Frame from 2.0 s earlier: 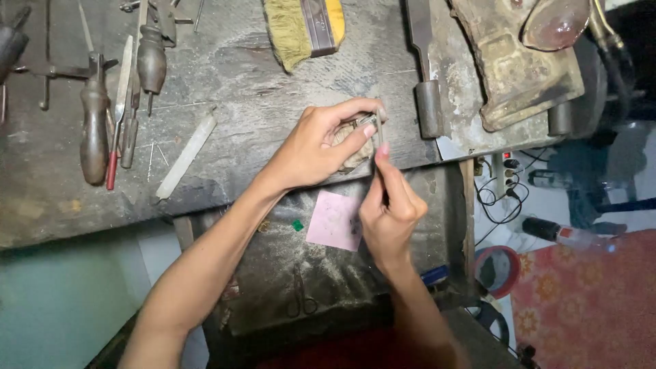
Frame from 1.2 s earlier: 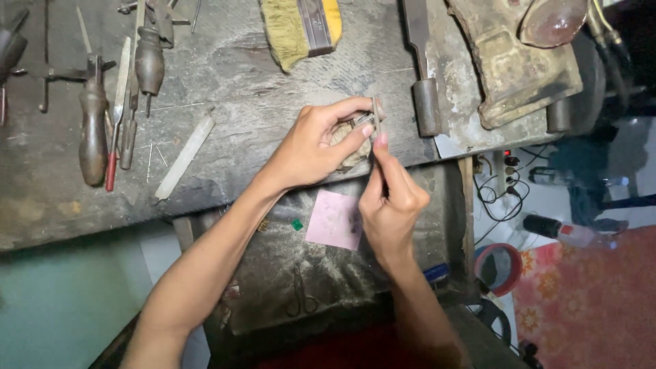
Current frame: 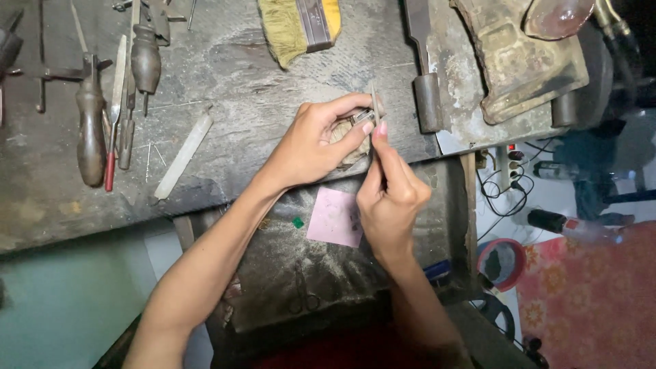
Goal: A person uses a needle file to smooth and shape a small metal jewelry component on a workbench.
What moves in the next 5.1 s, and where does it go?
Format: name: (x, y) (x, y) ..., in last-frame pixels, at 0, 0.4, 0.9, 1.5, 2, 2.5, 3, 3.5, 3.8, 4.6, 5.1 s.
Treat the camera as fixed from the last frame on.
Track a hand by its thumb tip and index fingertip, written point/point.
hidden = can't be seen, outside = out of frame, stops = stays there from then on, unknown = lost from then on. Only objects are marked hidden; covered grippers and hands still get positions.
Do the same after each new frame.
red-handled needle file: (379, 124) (380, 132) (384, 156) (381, 125) (379, 139) (379, 155) (377, 140) (377, 130) (378, 132) (381, 148) (377, 141)
right hand: (382, 149)/(369, 141) (382, 155)/(369, 146) (386, 177)/(373, 168) (384, 145)/(369, 136) (380, 158)/(367, 149) (382, 172)/(370, 162) (378, 157)/(366, 148) (377, 151)/(366, 137) (381, 156)/(368, 143) (387, 167)/(387, 144) (380, 158)/(372, 147)

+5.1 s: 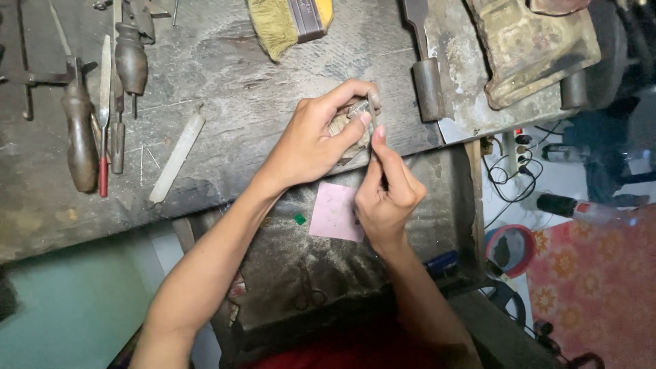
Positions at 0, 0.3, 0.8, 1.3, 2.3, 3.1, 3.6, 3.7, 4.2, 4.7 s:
red-handled needle file: (376, 133) (374, 122) (374, 121) (381, 137) (372, 102) (374, 104) (392, 112) (381, 106) (372, 103) (389, 111)
right hand: (380, 151)/(371, 140) (378, 143)/(367, 134) (377, 145)/(367, 135) (388, 156)/(376, 149) (394, 115)/(373, 128) (404, 115)/(382, 130) (417, 122)/(398, 137) (405, 118)/(387, 132) (401, 115)/(379, 128) (418, 125)/(395, 138)

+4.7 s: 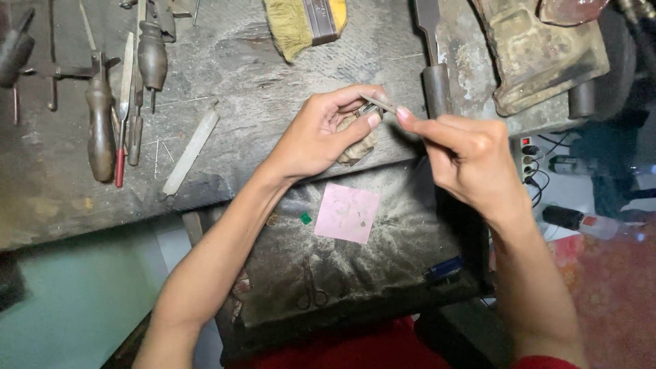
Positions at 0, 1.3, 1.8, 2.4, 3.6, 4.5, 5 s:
red-handled needle file: (399, 113) (389, 140) (387, 124) (393, 137) (400, 116) (391, 110) (383, 105)
right hand: (427, 128)/(404, 139) (392, 162)/(381, 152) (391, 147)/(379, 140) (401, 160)/(386, 153) (428, 130)/(403, 141) (427, 126)/(393, 117) (422, 124)/(387, 111)

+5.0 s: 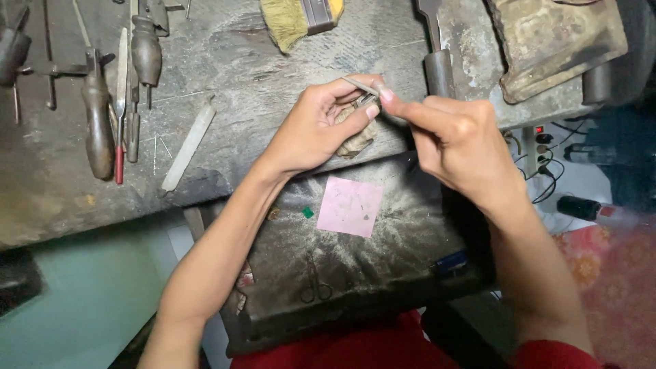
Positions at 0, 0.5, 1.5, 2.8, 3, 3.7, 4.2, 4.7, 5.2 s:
red-handled needle file: (382, 95) (399, 117) (389, 109) (392, 100) (394, 100) (387, 139) (387, 123) (386, 110) (388, 134)
right hand: (423, 114)/(386, 101) (414, 135)/(390, 136) (397, 134)/(386, 118) (421, 115)/(395, 124) (423, 114)/(394, 123) (393, 160)/(379, 153) (392, 143)/(377, 140) (395, 136)/(382, 121) (393, 153)/(386, 139)

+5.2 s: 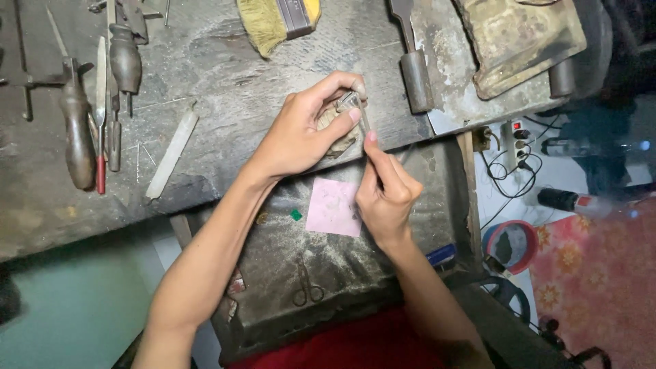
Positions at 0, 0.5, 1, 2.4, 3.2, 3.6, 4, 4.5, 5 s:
red-handled needle file: (369, 133) (366, 126) (367, 138) (367, 132) (363, 112) (362, 108) (363, 109) (361, 106) (374, 106)
left hand: (358, 112)/(364, 97) (356, 111)/(361, 100) (353, 111)/(367, 94) (357, 113)/(365, 89) (357, 112)/(364, 88) (357, 109)/(364, 87) (354, 111)/(362, 88) (356, 112)/(365, 84) (351, 111)/(362, 82)
right hand: (374, 152)/(366, 138) (371, 144)/(363, 133) (373, 155)/(358, 147) (372, 147)/(359, 141) (373, 134)/(356, 125) (372, 130)/(353, 123) (374, 134)/(355, 127) (375, 126)/(355, 127) (396, 118)/(371, 128)

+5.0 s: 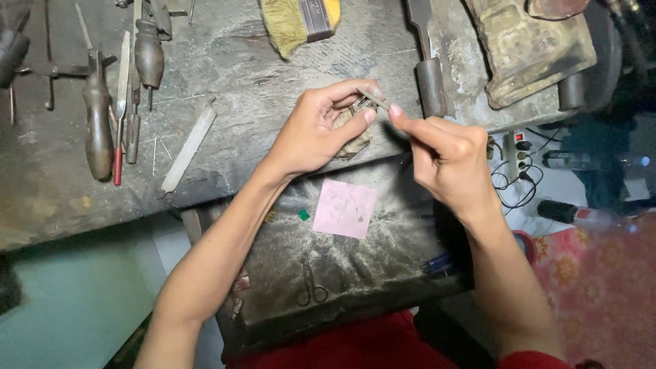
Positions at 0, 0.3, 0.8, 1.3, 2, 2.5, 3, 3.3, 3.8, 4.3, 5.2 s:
red-handled needle file: (392, 110) (387, 105) (385, 83) (368, 116) (368, 116) (368, 116) (368, 116) (368, 116) (367, 112) (371, 115) (348, 181)
silver metal ring: (364, 105) (365, 104) (363, 107) (336, 153) (306, 202) (322, 211) (321, 214) (315, 218) (329, 201) (350, 158) (326, 152)
yellow bristle brush: (300, 16) (300, 16) (300, 16) (300, 16) (317, 102) (350, 197) (377, 54) (315, 13) (324, 24) stops
left hand: (369, 113)/(381, 86) (370, 112)/(381, 86) (371, 120)/(376, 94) (348, 170)/(331, 142) (334, 216)/(311, 185) (346, 215)/(332, 199) (344, 227)/(321, 210) (342, 229)/(318, 216) (347, 211)/(324, 212) (353, 163)/(332, 139) (331, 156)/(326, 141)
right hand: (412, 122)/(388, 131) (416, 123)/(388, 124) (407, 102)/(399, 95) (366, 61)/(370, 40) (346, 104)/(340, 77) (395, 192)/(373, 185) (396, 34)/outside (336, 24)/outside (374, 109)/(377, 101) (410, 139)/(393, 120) (358, 206)/(352, 190)

